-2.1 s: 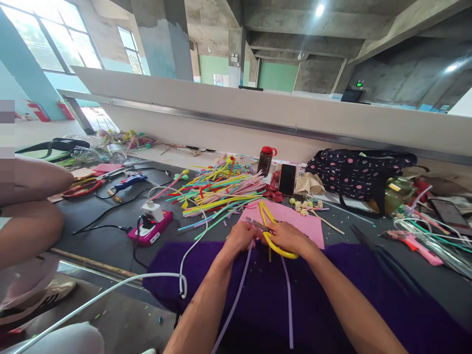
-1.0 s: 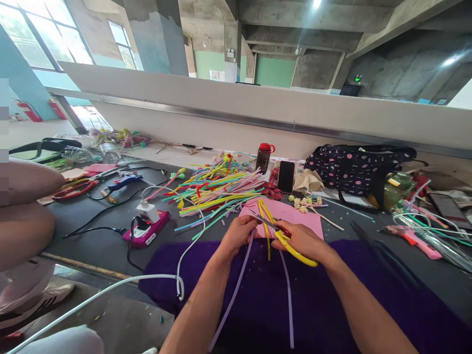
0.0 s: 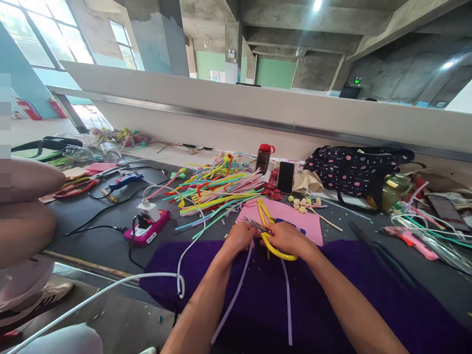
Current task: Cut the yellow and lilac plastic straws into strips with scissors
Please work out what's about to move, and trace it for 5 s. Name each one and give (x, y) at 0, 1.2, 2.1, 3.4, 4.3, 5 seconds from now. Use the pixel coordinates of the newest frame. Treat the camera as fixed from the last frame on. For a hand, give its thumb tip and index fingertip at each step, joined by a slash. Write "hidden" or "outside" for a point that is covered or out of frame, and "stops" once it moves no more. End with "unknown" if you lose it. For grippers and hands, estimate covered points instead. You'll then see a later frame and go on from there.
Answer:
right hand: (263, 240)/(266, 236) (270, 245)/(270, 229) (268, 242)/(268, 234) (272, 245)/(270, 229) (269, 244)/(268, 234) (269, 240)/(268, 234)

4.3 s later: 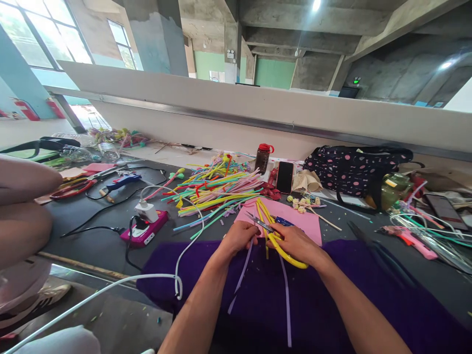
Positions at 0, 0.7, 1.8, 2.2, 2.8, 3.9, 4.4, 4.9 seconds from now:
lilac plastic straw: (242, 274) (243, 279) (248, 267) (248, 270) (245, 271) (249, 255) (249, 259) (249, 263)
left hand: (257, 231)/(260, 237) (256, 232)/(258, 239) (255, 227)/(259, 231) (259, 234)/(261, 241) (259, 234)/(260, 242) (255, 218)/(252, 224) (256, 224)/(255, 227) (261, 235)/(261, 243)

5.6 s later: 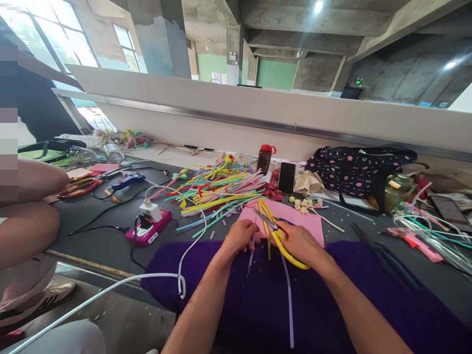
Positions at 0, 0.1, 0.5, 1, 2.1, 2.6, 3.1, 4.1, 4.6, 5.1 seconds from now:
lilac plastic straw: (251, 258) (252, 251) (256, 248) (255, 251) (257, 259) (257, 256) (257, 241) (251, 246) (253, 249) (256, 252)
left hand: (258, 229)/(261, 234) (258, 224)/(261, 228) (258, 218)/(255, 222) (260, 224)/(258, 226) (265, 237)/(260, 248) (262, 234)/(260, 243) (257, 220)/(257, 218) (258, 224)/(256, 228) unknown
right hand: (273, 239)/(273, 227) (274, 236)/(275, 222) (273, 241)/(272, 224) (270, 247)/(270, 229) (273, 248)/(273, 240) (274, 244)/(273, 234) (276, 237)/(276, 221) (270, 246)/(268, 233) (272, 248)/(271, 238) (278, 248)/(271, 236)

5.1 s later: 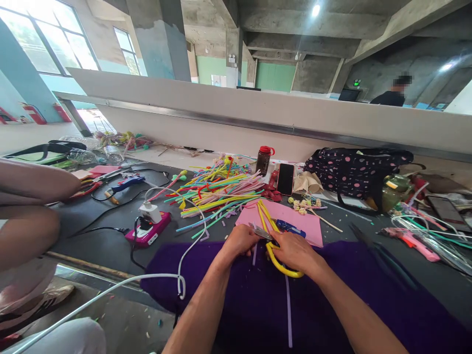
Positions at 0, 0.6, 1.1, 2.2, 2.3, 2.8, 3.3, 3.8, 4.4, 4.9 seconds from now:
yellow-handled scissors: (271, 243) (277, 234) (277, 232) (274, 237) (273, 237) (272, 240) (272, 241) (278, 232) (272, 238) (272, 239)
lilac plastic straw: (255, 253) (249, 234) (246, 213) (252, 237) (252, 237) (254, 243) (254, 244) (248, 222) (250, 228) hidden
left hand: (259, 238)/(255, 249) (255, 223)/(255, 227) (251, 214)/(250, 217) (258, 223)/(255, 224) (257, 225)/(255, 224) (258, 234)/(257, 240) (258, 236)/(257, 243) (253, 220)/(253, 218) (256, 223)/(253, 226) (259, 232)/(259, 238)
right hand: (276, 248)/(270, 237) (270, 238)/(272, 224) (271, 237)/(271, 222) (268, 246)/(268, 227) (268, 246)/(268, 227) (269, 247)/(269, 236) (270, 248)/(271, 239) (273, 236)/(273, 222) (268, 247)/(268, 229) (269, 245)/(269, 233)

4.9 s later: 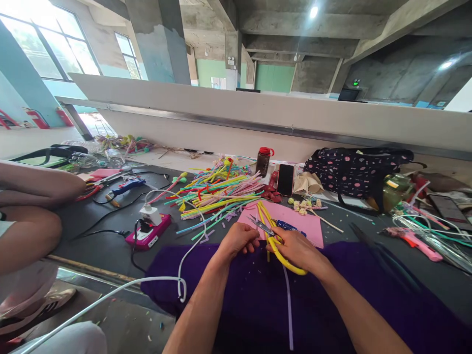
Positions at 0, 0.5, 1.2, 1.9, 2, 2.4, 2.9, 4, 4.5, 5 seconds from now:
yellow-handled scissors: (272, 240) (272, 244) (271, 243) (273, 237) (272, 238) (273, 238) (271, 243) (300, 224) (300, 234) (297, 236)
lilac plastic straw: (288, 291) (288, 291) (288, 291) (288, 291) (288, 291) (288, 291) (288, 291) (288, 291) (288, 291) (282, 277)
left hand: (259, 233)/(259, 239) (266, 237)/(261, 246) (265, 238)/(258, 248) (253, 222)/(251, 223) (254, 225)/(252, 225) (252, 220)/(256, 227) (256, 232)/(257, 234) (243, 218)/(240, 208) (284, 235)/(272, 236) (270, 227)/(268, 235)
right hand: (269, 246)/(269, 235) (273, 249)/(273, 240) (276, 247)/(272, 237) (268, 246)/(268, 228) (268, 247)/(267, 230) (268, 245)/(267, 233) (266, 250)/(268, 238) (295, 228)/(292, 217) (296, 234)/(293, 222) (292, 237)/(290, 226)

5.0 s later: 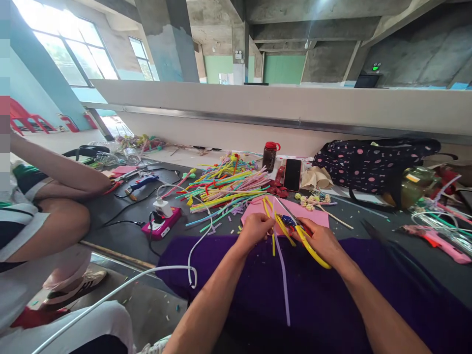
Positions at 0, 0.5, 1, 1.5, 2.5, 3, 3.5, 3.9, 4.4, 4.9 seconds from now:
lilac plastic straw: (283, 269) (296, 287) (303, 291) (303, 291) (299, 282) (280, 278) (253, 270) (253, 258) stops
left hand: (273, 221)/(271, 229) (290, 249)/(293, 252) (257, 230)/(256, 239) (247, 223)/(250, 220) (302, 247)/(300, 236) (284, 242)/(284, 239) (253, 223)/(255, 227) (246, 214)/(247, 217) (258, 213)/(258, 218) (250, 213)/(251, 209)
right hand: (295, 232)/(293, 221) (289, 238)/(287, 222) (291, 239)/(290, 223) (292, 240)/(289, 223) (295, 238)/(292, 226) (291, 236)/(289, 222) (294, 239)/(289, 223) (292, 239)/(287, 223) (289, 241)/(287, 224) (288, 243)/(287, 226)

